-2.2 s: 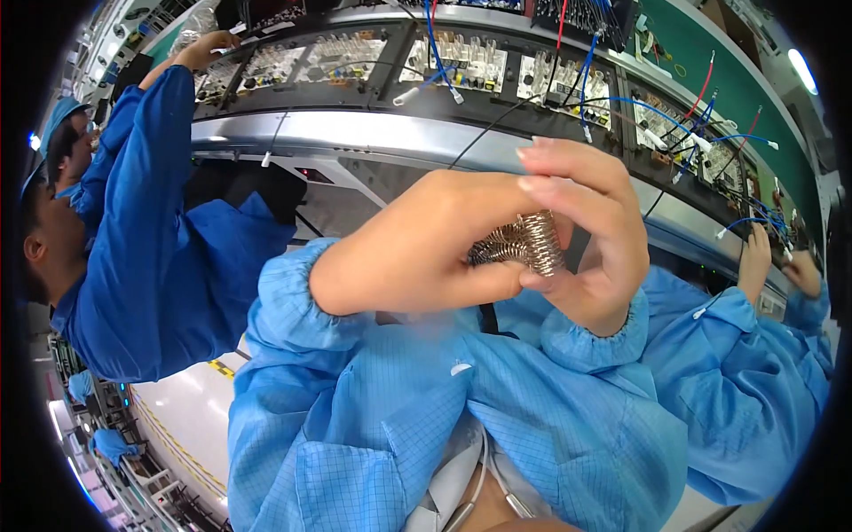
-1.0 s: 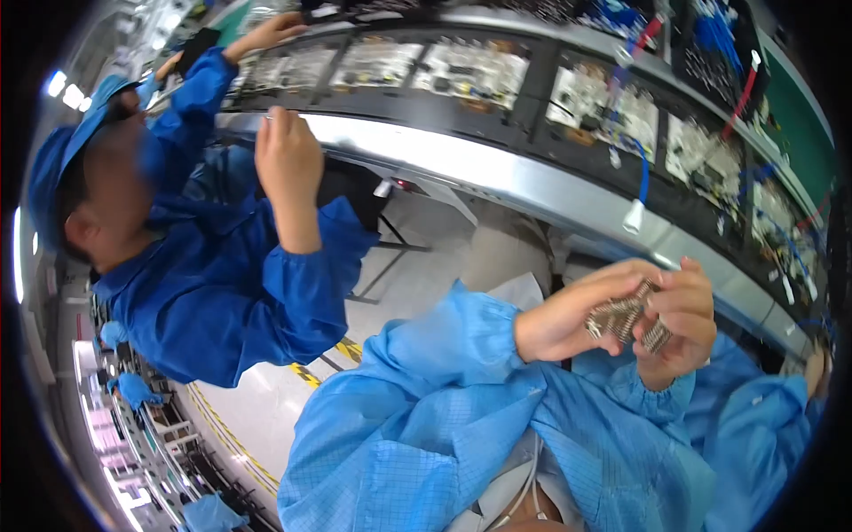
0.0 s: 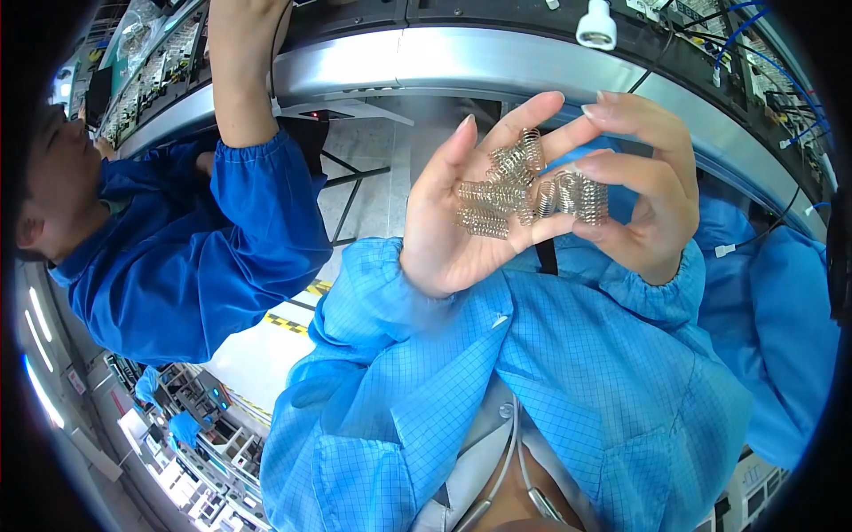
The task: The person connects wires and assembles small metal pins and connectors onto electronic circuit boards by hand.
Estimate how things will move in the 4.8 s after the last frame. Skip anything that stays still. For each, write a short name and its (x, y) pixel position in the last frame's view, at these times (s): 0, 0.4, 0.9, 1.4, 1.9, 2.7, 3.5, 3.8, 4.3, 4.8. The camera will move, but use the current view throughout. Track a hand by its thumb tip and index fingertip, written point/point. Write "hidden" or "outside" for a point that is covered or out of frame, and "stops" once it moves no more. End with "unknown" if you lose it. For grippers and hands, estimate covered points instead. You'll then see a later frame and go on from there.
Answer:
bunch of metal coil springs: (503, 190) (507, 217) (509, 217) (490, 197) (503, 101) (500, 109) (501, 122) (502, 116) (489, 117) (502, 125)
left hand: (468, 110)/(556, 91) (466, 140)/(556, 131) (457, 142)/(558, 133) (456, 125)/(541, 97) (470, 69)/(518, 33) (468, 73)/(512, 36) (465, 83)/(515, 46) (467, 77)/(519, 40) (465, 69)/(514, 35) (472, 69)/(521, 35)
right hand: (572, 212)/(588, 158) (578, 213)/(576, 158) (564, 261)/(556, 243) (547, 204)/(536, 196) (550, 118)/(553, 108) (550, 136)/(540, 101) (535, 147)/(545, 106) (557, 133)/(546, 97) (538, 111)/(533, 85) (528, 111)/(540, 96)

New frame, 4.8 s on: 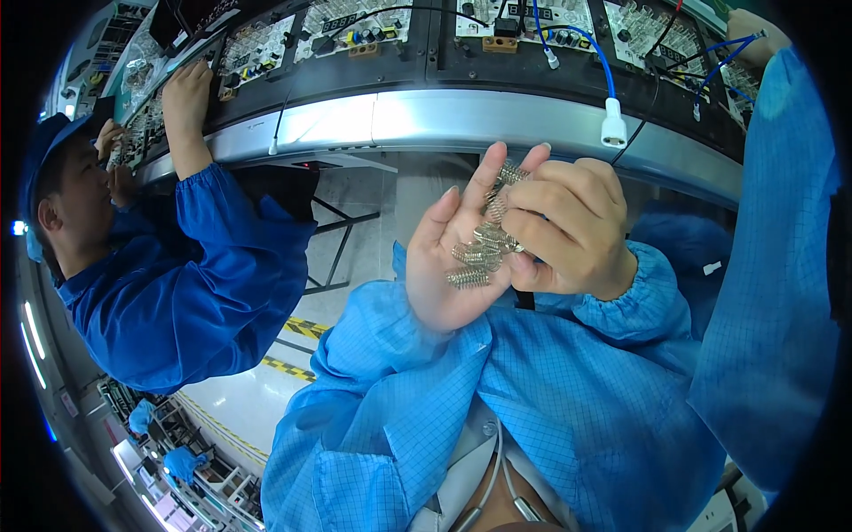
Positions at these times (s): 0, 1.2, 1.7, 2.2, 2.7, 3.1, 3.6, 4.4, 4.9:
bunch of metal coil springs: (485, 246) (471, 265) (475, 284) (527, 368) (531, 393) (432, 306) (442, 265) (457, 302) (457, 298)
left hand: (457, 189)/(505, 145) (463, 235)/(480, 220) (473, 255)/(489, 248) (523, 334)/(546, 340) (527, 365)/(547, 370) (426, 268)/(450, 274) (427, 228)/(450, 227) (468, 271)/(499, 245) (468, 266)/(494, 237)
right hand: (507, 246)/(520, 223) (641, 70)/(650, 49) (661, 107)/(658, 92) (718, 256)/(724, 249) (699, 311)/(707, 307) (648, 170)/(650, 154) (686, 188)/(691, 174) (490, 299)/(480, 271) (496, 287)/(493, 271)

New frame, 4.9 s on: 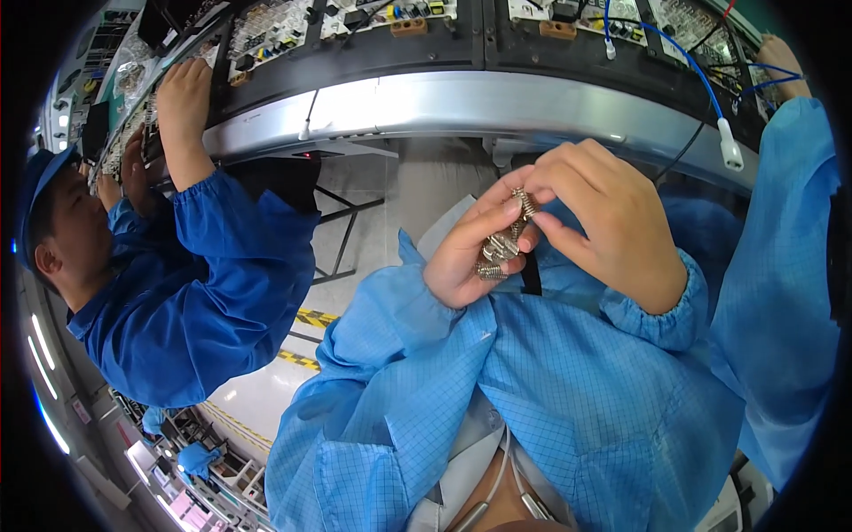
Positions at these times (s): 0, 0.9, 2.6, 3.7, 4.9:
bunch of metal coil springs: (503, 242) (482, 242) (461, 241) (460, 226) (460, 192)
metal coil spring: (524, 203) (512, 187) (764, 192) hidden hidden
left hand: (515, 197)/(535, 168) (492, 187)/(521, 178) (466, 182)/(496, 186) (467, 175)/(494, 179) (471, 152)/(496, 152)
right hand: (553, 217)/(551, 193) (538, 204)/(526, 171) (781, 236)/(784, 199) outside outside

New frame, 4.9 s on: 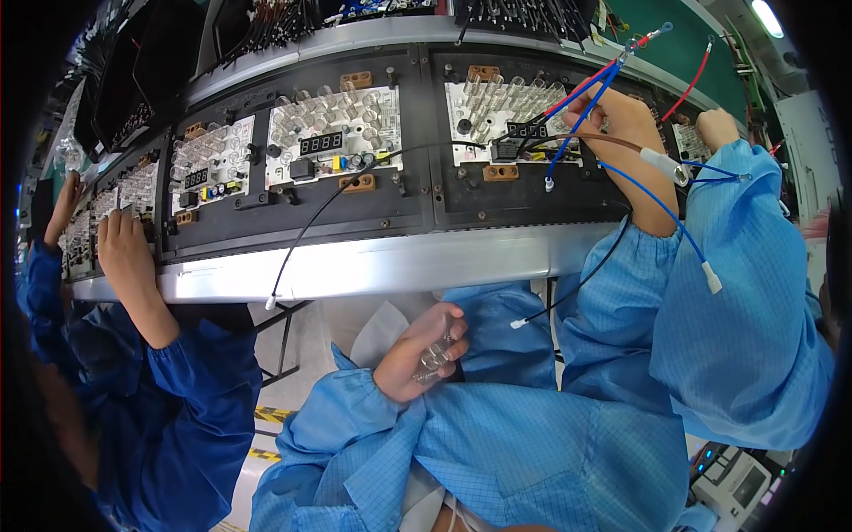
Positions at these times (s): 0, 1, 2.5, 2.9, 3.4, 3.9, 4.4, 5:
bunch of metal coil springs: (434, 355) hidden (406, 369) (412, 400) (413, 397) (406, 402) (397, 405) (394, 412)
right hand: (568, 118)/(579, 107) (575, 114)/(588, 110) (499, 390)/(493, 376) (434, 381)/(429, 359) (431, 382)/(435, 367) (427, 381)/(436, 370) (409, 390)/(421, 371) (405, 404)/(422, 382)

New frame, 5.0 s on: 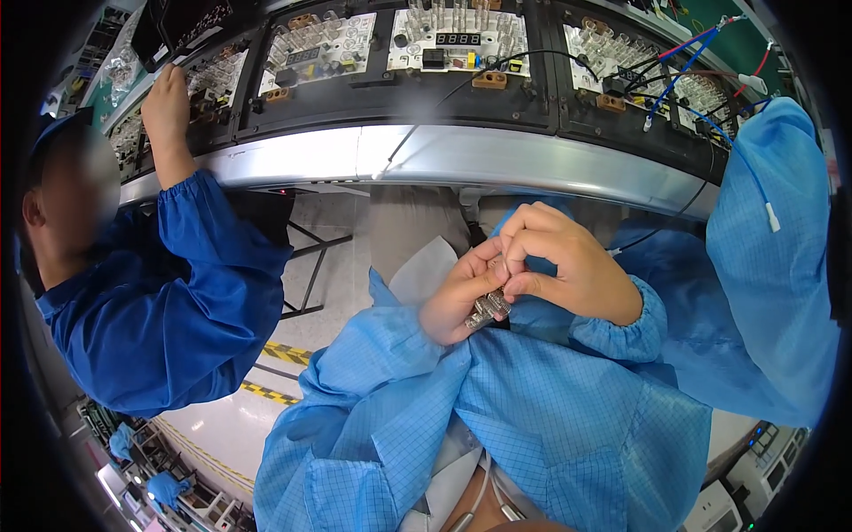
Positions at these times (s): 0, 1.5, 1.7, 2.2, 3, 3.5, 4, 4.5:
bunch of metal coil springs: (489, 307) (484, 278) (481, 275) (475, 283) (465, 256) (465, 257) (467, 255) (471, 254)
left hand: (506, 264)/(526, 252) (485, 227)/(504, 218) (481, 225)/(499, 214) (477, 225)/(501, 222) (449, 214)/(474, 211) (450, 216)/(473, 210) stops
right hand: (509, 293)/(531, 271) (507, 299)/(502, 265) (505, 288)/(497, 261) (495, 282)/(484, 265) (488, 244)/(483, 227) (494, 247)/(488, 234) (493, 240)/(493, 229) (497, 233)/(495, 222)

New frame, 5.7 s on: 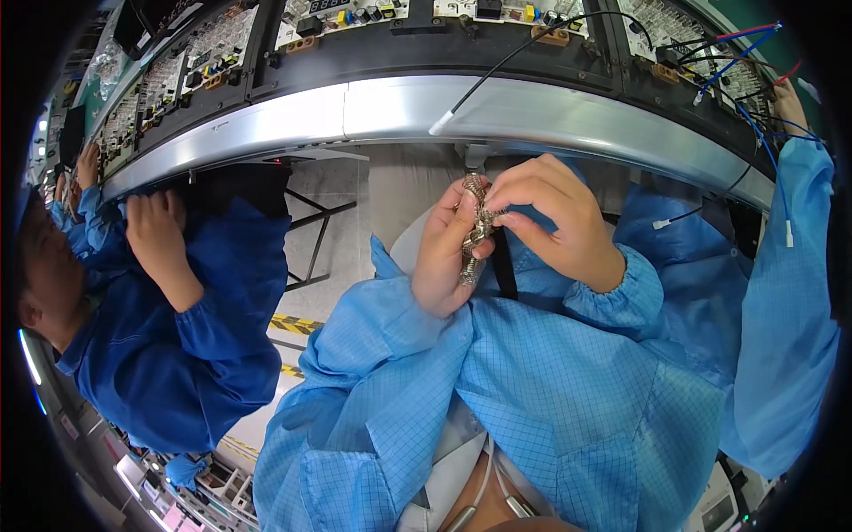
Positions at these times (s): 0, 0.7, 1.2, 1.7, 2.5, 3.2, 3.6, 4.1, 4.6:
bunch of metal coil springs: (477, 231) (479, 232) (478, 237) (478, 236) (478, 263) (418, 240) (409, 230) stops
metal coil spring: hidden hidden hidden (491, 199) (699, 266) outside outside outside outside
left hand: (461, 191)/(486, 183) (467, 192)/(491, 184) (476, 204)/(495, 191) (471, 196)/(491, 186) (476, 218)/(503, 208) (421, 201)/(449, 194) (410, 192)/(436, 186) stops
right hand: (505, 218)/(502, 205) (508, 212)/(504, 201) (502, 216)/(495, 206) (504, 202)/(496, 187) (654, 275)/(700, 257) outside outside outside outside

